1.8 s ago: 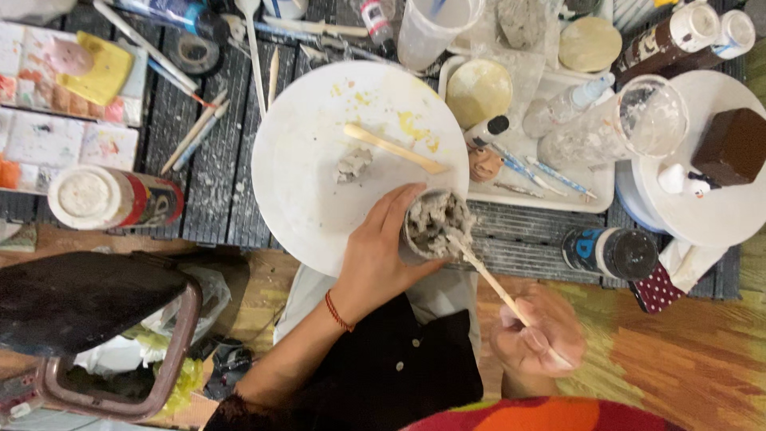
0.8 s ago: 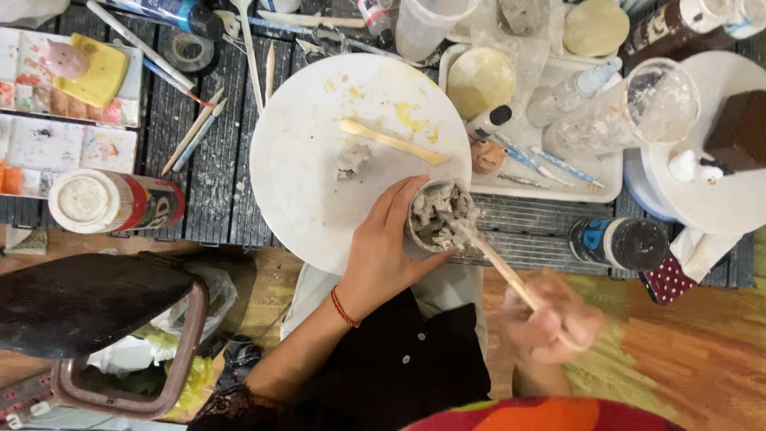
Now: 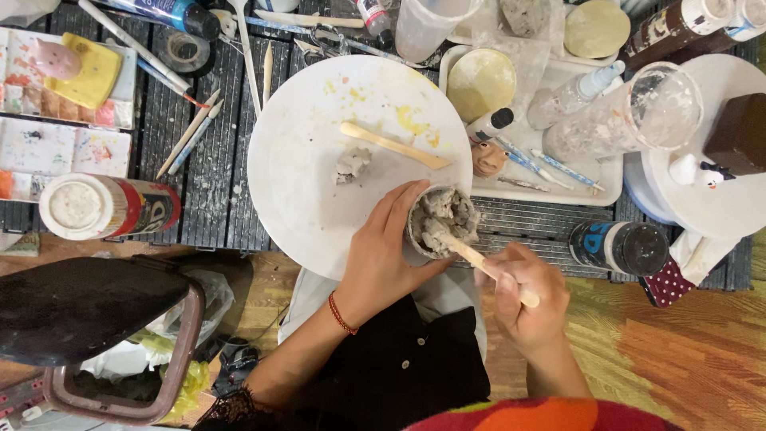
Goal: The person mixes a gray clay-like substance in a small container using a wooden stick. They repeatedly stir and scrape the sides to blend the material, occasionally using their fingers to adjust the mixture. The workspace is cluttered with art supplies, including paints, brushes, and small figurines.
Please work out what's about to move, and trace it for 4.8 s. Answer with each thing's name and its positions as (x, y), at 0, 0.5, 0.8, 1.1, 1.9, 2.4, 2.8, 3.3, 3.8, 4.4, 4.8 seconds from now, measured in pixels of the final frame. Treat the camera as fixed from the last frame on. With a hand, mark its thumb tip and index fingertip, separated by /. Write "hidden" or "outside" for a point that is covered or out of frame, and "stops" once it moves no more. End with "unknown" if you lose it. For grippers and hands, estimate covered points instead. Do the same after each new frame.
clay-tipped wooden stirring stick: (482, 263) (467, 239) (469, 233) (472, 249) (464, 256) (534, 239) (477, 261) (546, 247) (444, 256) (487, 264) (463, 256)
right hand: (501, 272)/(494, 269) (456, 233)/(469, 234) (461, 231)/(474, 231) (467, 253)/(478, 249) (470, 254)/(479, 256) (571, 227)/(553, 237) (487, 266)/(488, 255) (583, 249)/(566, 248) (432, 295)/(454, 271) (487, 265)/(487, 252) (467, 256)/(463, 248)

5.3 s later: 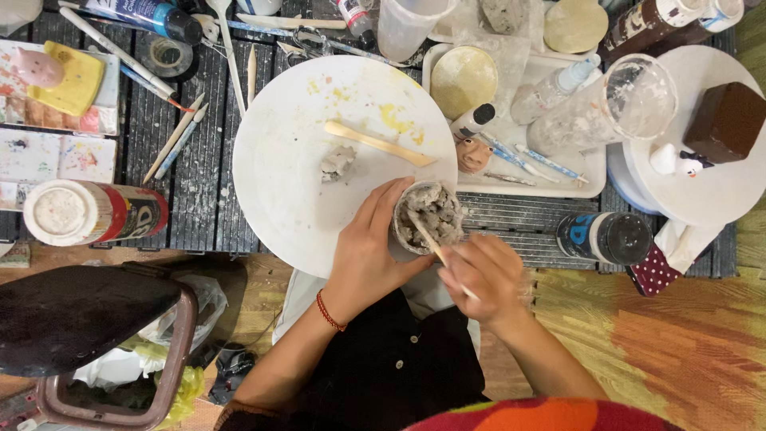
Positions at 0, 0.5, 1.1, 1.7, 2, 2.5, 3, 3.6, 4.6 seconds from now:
clay-tipped wooden stirring stick: (442, 256) (461, 230) (469, 182) (461, 234) (469, 271) (469, 266) (478, 275) (486, 288) (516, 282)
right hand: (444, 267)/(453, 263) (466, 237)/(464, 235) (488, 168)/(468, 181) (475, 229)/(462, 233) (487, 283)/(477, 273) (472, 277)/(483, 273) (476, 284)/(483, 276) (484, 302)/(495, 296) (532, 295)/(535, 293)

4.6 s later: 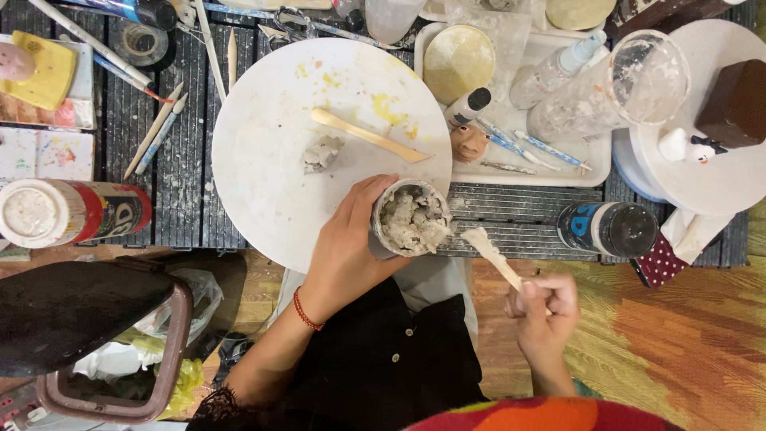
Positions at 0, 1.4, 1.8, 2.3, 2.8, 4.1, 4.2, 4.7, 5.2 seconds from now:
clay-tipped wooden stirring stick: (511, 275) (486, 274) (498, 273) (447, 254) (461, 269) (501, 253) (502, 257) (506, 269) (500, 284)
left hand: (413, 253)/(391, 176) (414, 251)/(390, 176) (415, 251)/(390, 175) (412, 252)/(387, 174) (411, 253)/(389, 175) (419, 253)/(394, 175) (419, 250)/(393, 173) (429, 248)/(399, 176) (428, 246)/(400, 179)
right hand: (528, 289)/(531, 287) (490, 281)/(494, 275) (486, 273)/(486, 275) (444, 257)/(441, 250) (458, 269)/(463, 277) (507, 272)/(511, 246) (509, 278)/(513, 253) (510, 292)/(520, 271) (504, 304)/(512, 283)

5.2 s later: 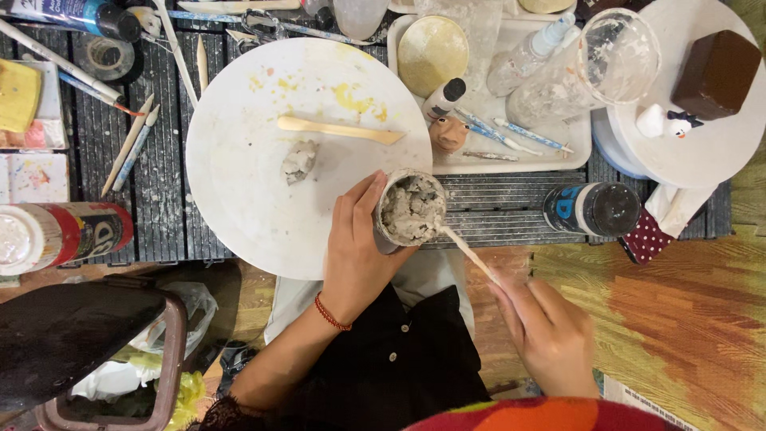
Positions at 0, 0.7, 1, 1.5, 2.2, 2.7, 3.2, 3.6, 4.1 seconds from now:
clay-tipped wooden stirring stick: (488, 273) (462, 250) (449, 240) (463, 248) (467, 249) (491, 250) (440, 246) (446, 252) (456, 256)
right hand: (493, 293)/(500, 272) (471, 257)/(469, 249) (455, 242)/(453, 240) (465, 249)/(463, 247) (474, 252)/(469, 250) (493, 255)/(494, 252) (441, 255)/(449, 243) (447, 259)/(455, 249) (461, 269)/(471, 261)

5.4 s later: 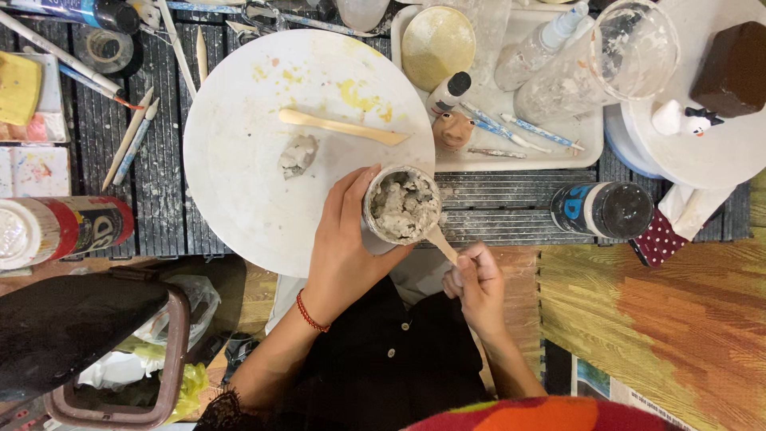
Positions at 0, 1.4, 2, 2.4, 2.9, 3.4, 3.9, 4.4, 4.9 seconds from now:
small cup of gray clay mixture: (401, 206) (403, 204) (408, 208) (407, 207) (405, 207) (403, 207) (404, 208) (404, 206) (347, 222)
clay-tipped wooden stirring stick: (455, 257) (532, 266) (483, 215) (471, 188) (446, 172) (479, 207) (450, 198) (453, 184) (408, 198)
left hand: (410, 243)/(374, 166) (418, 245)/(374, 167) (410, 249)/(384, 167) (410, 247)/(385, 170) (412, 246)/(382, 168) (409, 245)/(378, 166) (410, 248)/(383, 170) (410, 246)/(380, 167) (358, 266)/(308, 168)
right hand: (464, 258)/(461, 268) (551, 274)/(566, 269) (519, 199)/(511, 203) (490, 174)/(491, 175) (450, 155)/(460, 153) (509, 190)/(506, 191) (462, 185)/(469, 185) (474, 169)/(480, 167) (443, 179)/(455, 153)

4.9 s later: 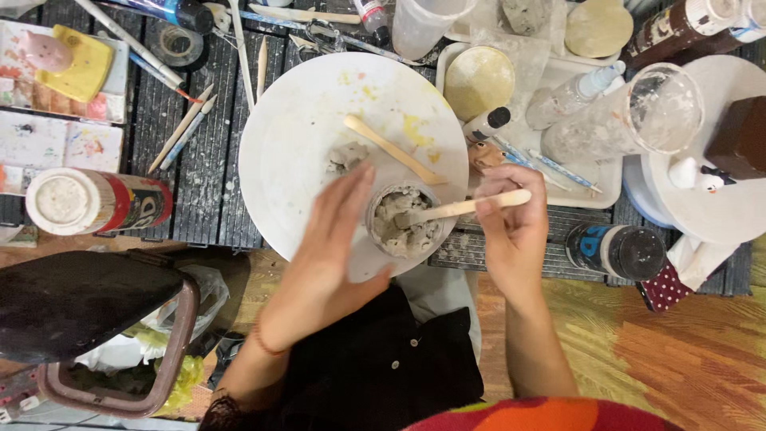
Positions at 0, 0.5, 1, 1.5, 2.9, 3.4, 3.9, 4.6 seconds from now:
clay-tipped wooden stirring stick: (462, 208) (455, 231) stops
small gray clay lump: (347, 158) (334, 154) (400, 265) (423, 251) (462, 246) (462, 246) stops
left hand: (395, 269)/(371, 171) (341, 174)/(323, 139) (398, 263)/(405, 249) (415, 235)/(422, 230) (409, 238)/(392, 232) (391, 224)/(366, 222) (394, 236)/(386, 221) (400, 244)/(382, 230)
right hand: (482, 198)/(494, 176) (516, 271)/(535, 259) (418, 244)/(428, 263) (461, 230)/(444, 250) (507, 244)/(480, 246) (507, 240)/(478, 243) (505, 241)/(479, 251) (501, 237)/(477, 250)

